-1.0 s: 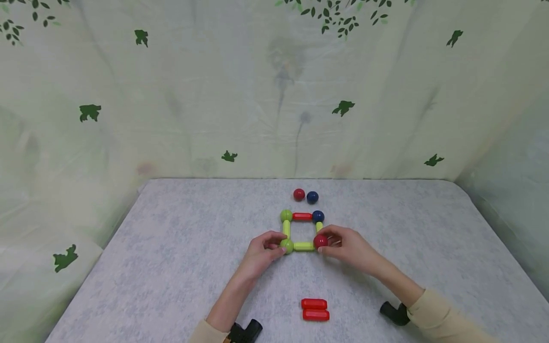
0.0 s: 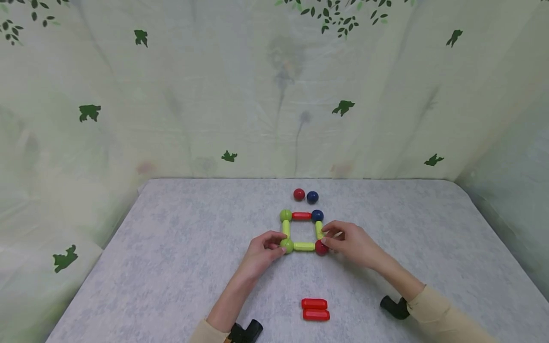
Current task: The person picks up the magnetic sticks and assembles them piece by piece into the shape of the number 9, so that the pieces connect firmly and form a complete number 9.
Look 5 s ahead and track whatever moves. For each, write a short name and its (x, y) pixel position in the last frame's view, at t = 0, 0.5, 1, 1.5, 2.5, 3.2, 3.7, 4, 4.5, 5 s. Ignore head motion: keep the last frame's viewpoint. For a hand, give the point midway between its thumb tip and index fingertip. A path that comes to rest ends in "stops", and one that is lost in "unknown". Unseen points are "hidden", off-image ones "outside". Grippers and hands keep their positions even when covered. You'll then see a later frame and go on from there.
red magnetic stick: (314, 304) (314, 304) (314, 304) (314, 304) (314, 304) (313, 306) (314, 302) (322, 285) (329, 265) (326, 265)
right hand: (313, 237) (311, 230) (311, 230) (314, 228) (306, 296) (299, 304) (299, 302) (308, 286) (319, 262) (317, 261)

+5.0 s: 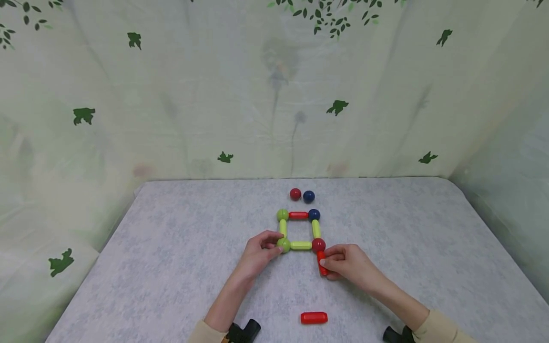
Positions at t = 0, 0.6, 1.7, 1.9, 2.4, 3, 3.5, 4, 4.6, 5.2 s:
blue magnetic ball: (309, 196) (309, 196) (309, 196) (309, 197) (312, 198) (324, 202) (330, 230) (332, 263) (328, 281) (323, 283)
right hand: (314, 260) (319, 245) (302, 194) (300, 195) (301, 196) (313, 203) (319, 233) (322, 265) (316, 284) (312, 286)

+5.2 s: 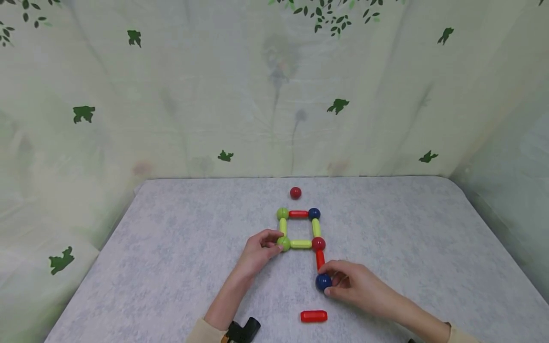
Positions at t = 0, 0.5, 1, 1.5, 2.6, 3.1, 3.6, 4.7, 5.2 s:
red magnetic stick: (314, 316) (314, 316) (314, 316) (314, 316) (303, 282) stops
left hand: (274, 241) (279, 241) (306, 315) (304, 320) (294, 286) (291, 278) (273, 232) (280, 190) (287, 190)

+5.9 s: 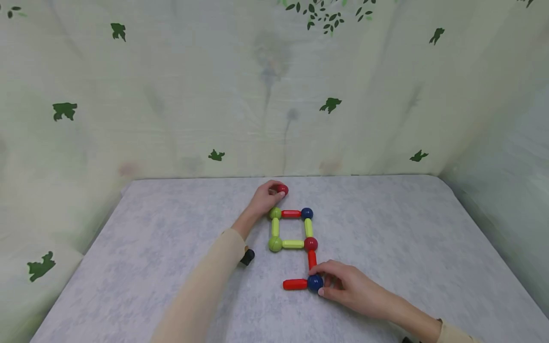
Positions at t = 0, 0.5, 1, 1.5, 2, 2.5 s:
red magnetic ball: (282, 191) (274, 195) (264, 212) (261, 248) (269, 283) (275, 285)
left hand: (276, 190) (268, 194) (258, 212) (256, 250) (263, 284) (269, 287)

